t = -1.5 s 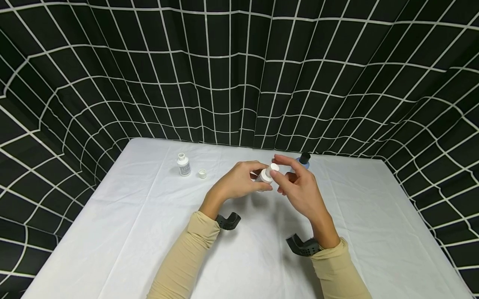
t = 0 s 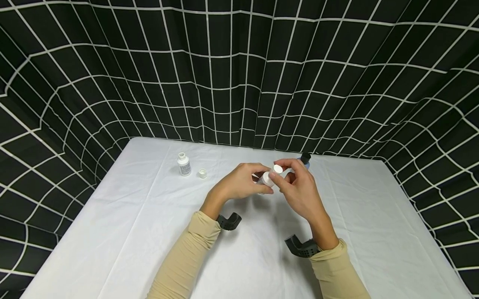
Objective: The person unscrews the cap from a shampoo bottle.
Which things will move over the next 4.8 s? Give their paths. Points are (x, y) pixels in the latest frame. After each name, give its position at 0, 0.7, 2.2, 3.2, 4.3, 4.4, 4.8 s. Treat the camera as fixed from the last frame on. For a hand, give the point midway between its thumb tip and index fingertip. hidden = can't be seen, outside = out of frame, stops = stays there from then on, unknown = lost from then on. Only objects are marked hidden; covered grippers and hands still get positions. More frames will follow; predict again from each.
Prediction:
small white bottle: (266, 179) (255, 162) (228, 161) stops
small white cap: (278, 169) (272, 176) (245, 166) (243, 172) stops
left hand: (279, 185) (268, 161) (239, 158) (237, 160) (238, 152) (238, 151) (242, 149)
right hand: (277, 170) (276, 177) (248, 168) (246, 172) (263, 163) (270, 159) (293, 149)

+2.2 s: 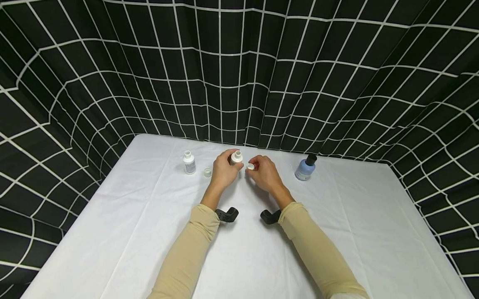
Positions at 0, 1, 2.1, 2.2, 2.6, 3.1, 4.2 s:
left hand: (245, 157) (242, 159) (245, 151) (245, 151) (249, 148) (255, 146) (306, 161)
right hand: (253, 167) (251, 172) (269, 163) (276, 160) (301, 149) (321, 148) (320, 154)

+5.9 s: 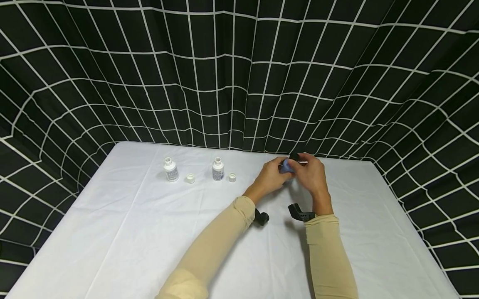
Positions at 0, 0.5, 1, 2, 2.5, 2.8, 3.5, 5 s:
blue shampoo bottle: (287, 168) (282, 165) (270, 167) (256, 167) (255, 164) (255, 164) (254, 171) (251, 167)
black bottle cap: (294, 157) (287, 153) (275, 155) (263, 156) (265, 153) (266, 153) (263, 157) (259, 154)
left hand: (296, 166) (291, 163) (283, 167) (271, 169) (270, 164) (270, 165) (269, 173) (266, 167)
right hand: (299, 156) (291, 154) (279, 156) (267, 158) (267, 154) (267, 153) (261, 159) (265, 153)

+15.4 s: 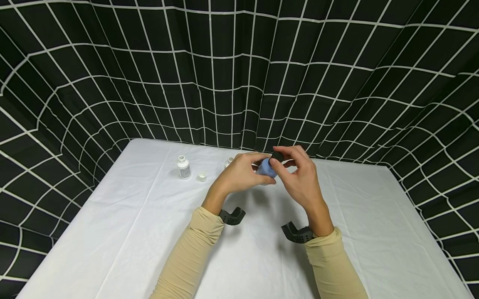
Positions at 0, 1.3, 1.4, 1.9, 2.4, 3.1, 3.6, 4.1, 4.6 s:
black bottle cap: (277, 157) (278, 157) (278, 157) (278, 158) (277, 158) (282, 155) (284, 154) (284, 160) (286, 171)
left hand: (279, 170) (278, 169) (279, 169) (278, 169) (278, 169) (278, 169) (274, 160) (276, 159) (280, 166)
right hand: (277, 155) (278, 155) (277, 154) (276, 157) (276, 156) (285, 152) (289, 152) (287, 158) (289, 170)

